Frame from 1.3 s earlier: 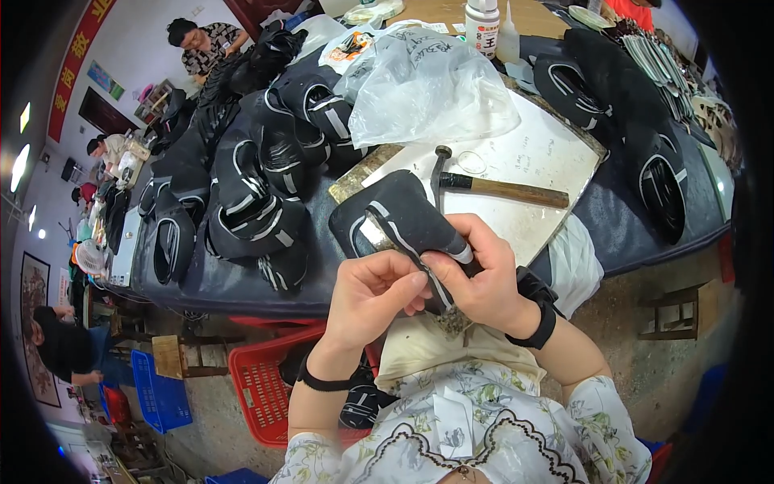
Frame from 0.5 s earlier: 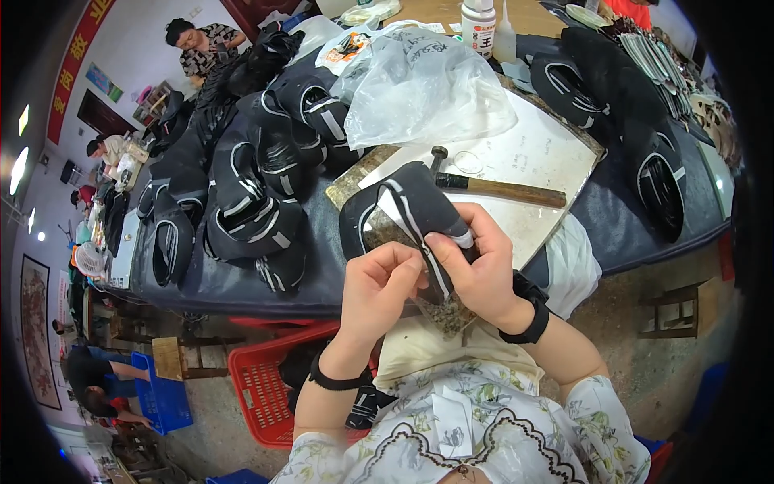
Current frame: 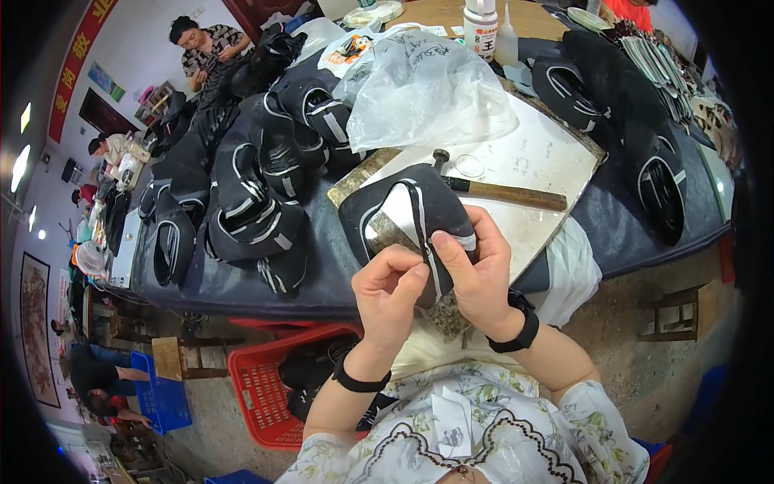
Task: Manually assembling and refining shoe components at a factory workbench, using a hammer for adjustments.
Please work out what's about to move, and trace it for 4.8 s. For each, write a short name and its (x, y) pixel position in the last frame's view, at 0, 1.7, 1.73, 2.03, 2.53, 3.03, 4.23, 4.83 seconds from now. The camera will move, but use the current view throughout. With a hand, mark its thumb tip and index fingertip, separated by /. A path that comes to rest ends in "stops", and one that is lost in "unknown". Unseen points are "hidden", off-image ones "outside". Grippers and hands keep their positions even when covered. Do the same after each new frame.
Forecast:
black shoe upper with gray trim: (411, 220) (424, 329) (427, 328) (436, 325) (434, 311) (447, 302) (479, 299) (471, 293)
left hand: (422, 265)/(422, 269) (409, 269)/(416, 267) (410, 269)/(418, 267) (416, 266)/(421, 268) (418, 253)/(415, 265) (424, 253)/(419, 253) (415, 227)/(425, 230) (424, 241)/(435, 239)
right hand: (436, 238)/(442, 214) (440, 255)/(444, 267) (441, 256)/(445, 268) (441, 251)/(438, 261) (441, 235)/(439, 250) (447, 249)/(442, 242) (445, 248)/(446, 244) (452, 229)/(447, 235)

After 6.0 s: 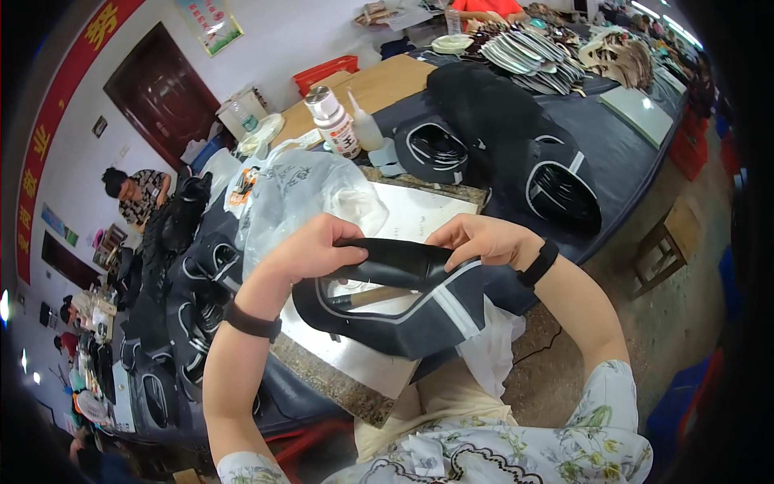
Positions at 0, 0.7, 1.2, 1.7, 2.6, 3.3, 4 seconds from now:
black shoe upper with gray trim: (399, 296) (471, 158) (462, 97) (448, 164) (434, 151) stops
black shoe upper with gray trim: (215, 260) (215, 260) (215, 260) (215, 260) (215, 260) (201, 233) (322, 317)
left hand: (362, 253)/(364, 258) (415, 188)/(414, 176) (413, 136)/(453, 152) (417, 152)/(418, 129) (311, 329)/(310, 310) (202, 242)/(205, 236) (334, 356)/(326, 348)
right hand: (446, 267)/(419, 258) (495, 112)/(495, 115) (493, 70)/(484, 75) (484, 187)/(488, 168) (334, 433)/(293, 441) (385, 270)/(370, 257) (354, 341)/(347, 341)

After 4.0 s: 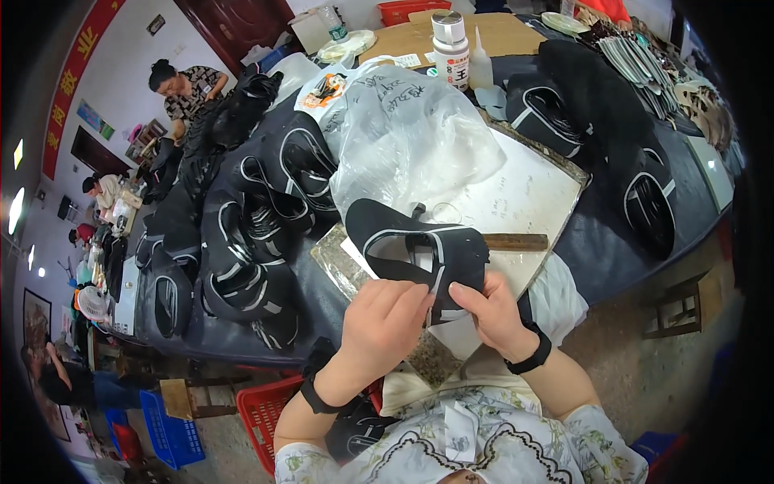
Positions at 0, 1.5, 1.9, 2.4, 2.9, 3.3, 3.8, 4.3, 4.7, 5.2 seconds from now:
black shoe upper with gray trim: (421, 252) (440, 244) (410, 284) (426, 431) (447, 381) stops
left hand: (425, 301)/(424, 290) (436, 295)/(433, 284) (394, 331)/(393, 322) (390, 424)/(390, 412) (431, 371)/(436, 363) (429, 379)/(439, 367) (434, 386)/(441, 373) (429, 383)/(439, 368) (431, 386)/(440, 374) (441, 390)/(440, 369)
right hand: (451, 287)/(439, 285) (484, 256)/(468, 248) (484, 295)/(481, 254) (410, 425)/(413, 420) (459, 364)/(456, 358) (465, 371)/(456, 367) (470, 369)/(458, 364) (473, 373)/(456, 369) stops

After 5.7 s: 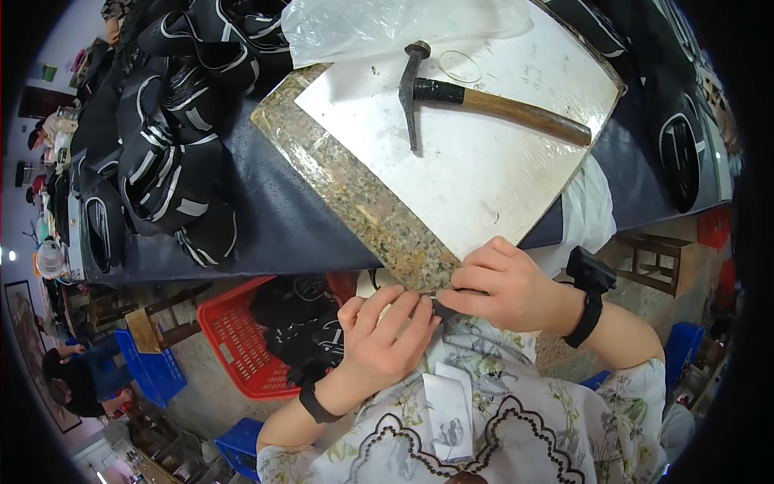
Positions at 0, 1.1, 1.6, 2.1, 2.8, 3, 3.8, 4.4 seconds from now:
left hand: (428, 320)/(427, 303) (425, 322)/(432, 303) (425, 322)/(434, 301) (424, 324)/(434, 297) (420, 320)/(438, 301) (420, 322)/(438, 301) (415, 311)/(407, 291) (419, 314)/(431, 301)
right hand: (471, 306)/(449, 296) (487, 299)/(468, 289) (486, 303)/(466, 292) (483, 300)/(458, 293) (491, 306)/(476, 294) (489, 306)/(472, 294) (468, 308)/(447, 297) (471, 307)/(455, 297)

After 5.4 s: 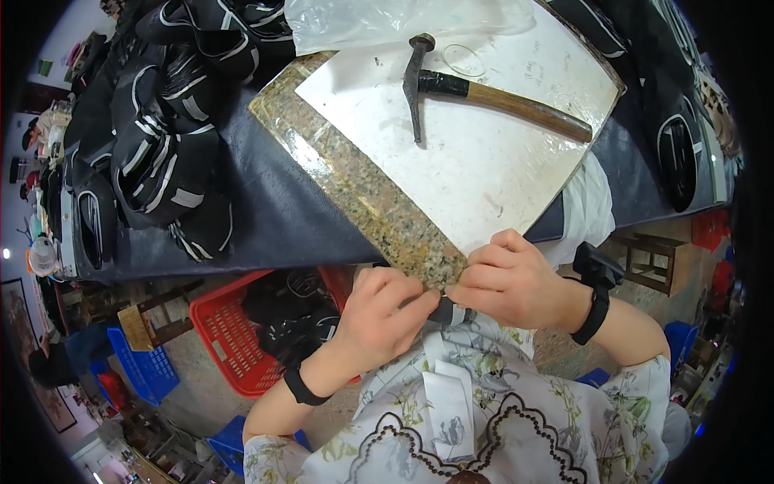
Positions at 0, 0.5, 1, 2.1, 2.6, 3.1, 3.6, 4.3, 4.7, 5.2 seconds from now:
black shoe upper with gray trim: (445, 312) (440, 310) (441, 310) (444, 311) (445, 311) (439, 311) (455, 306) (449, 296) (438, 297) (411, 288)
wooden-handled hammer: (493, 98) (493, 98) (493, 98) (493, 98) (493, 98) (493, 98) (493, 98) (505, 100) (530, 304) (496, 292)
left hand: (426, 309)/(435, 296) (423, 310)/(428, 298) (425, 314)/(431, 303) (416, 319)/(430, 298) (428, 302)/(426, 295) (424, 306)/(422, 295) (448, 321)/(446, 296) (420, 317)/(436, 294) (416, 313)/(432, 293) (427, 329)/(435, 309)
right hand: (477, 301)/(460, 291) (473, 307)/(451, 297) (472, 306)/(457, 294) (485, 302)/(464, 293) (483, 311)/(478, 304) (482, 307)/(472, 294) (493, 289)/(477, 278) (477, 106)/(458, 77) (521, 311)/(545, 285) (494, 310)/(525, 285)

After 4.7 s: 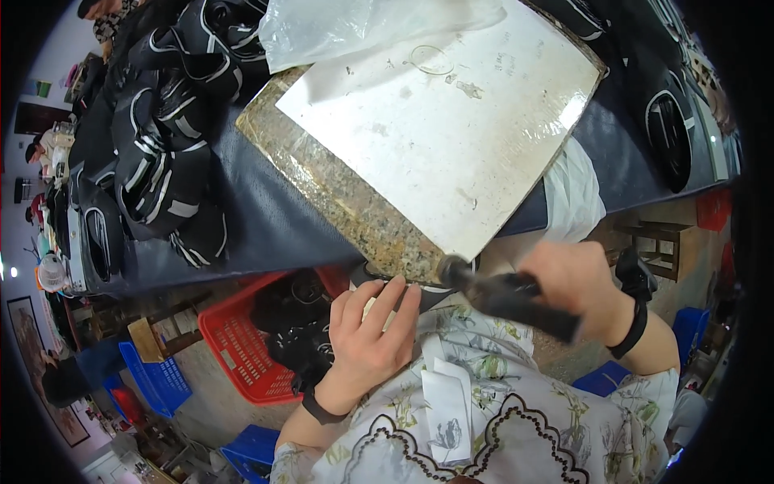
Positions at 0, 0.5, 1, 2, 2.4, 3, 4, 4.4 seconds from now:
black shoe upper with gray trim: (423, 294) (396, 286) (388, 285) (412, 281) (425, 292) (313, 410) (414, 279) (432, 243)
wooden-handled hammer: (514, 296) (478, 285) (453, 285) (483, 285) (493, 289) (475, 109) (414, 84) (414, 84)
left hand: (404, 311)/(416, 290) (416, 326)/(420, 305) (424, 324)/(425, 311) (406, 310)/(412, 287) (407, 304)/(411, 274) (244, 451)/(217, 418) (362, 163)/(373, 179) (391, 143)/(403, 154)
right hand: (504, 304)/(527, 276) (477, 304)/(506, 278) (453, 303)/(480, 272) (478, 304)/(510, 275) (492, 310)/(521, 282) (432, 121)/(435, 88) (404, 145)/(400, 163) (468, 149)/(434, 149)

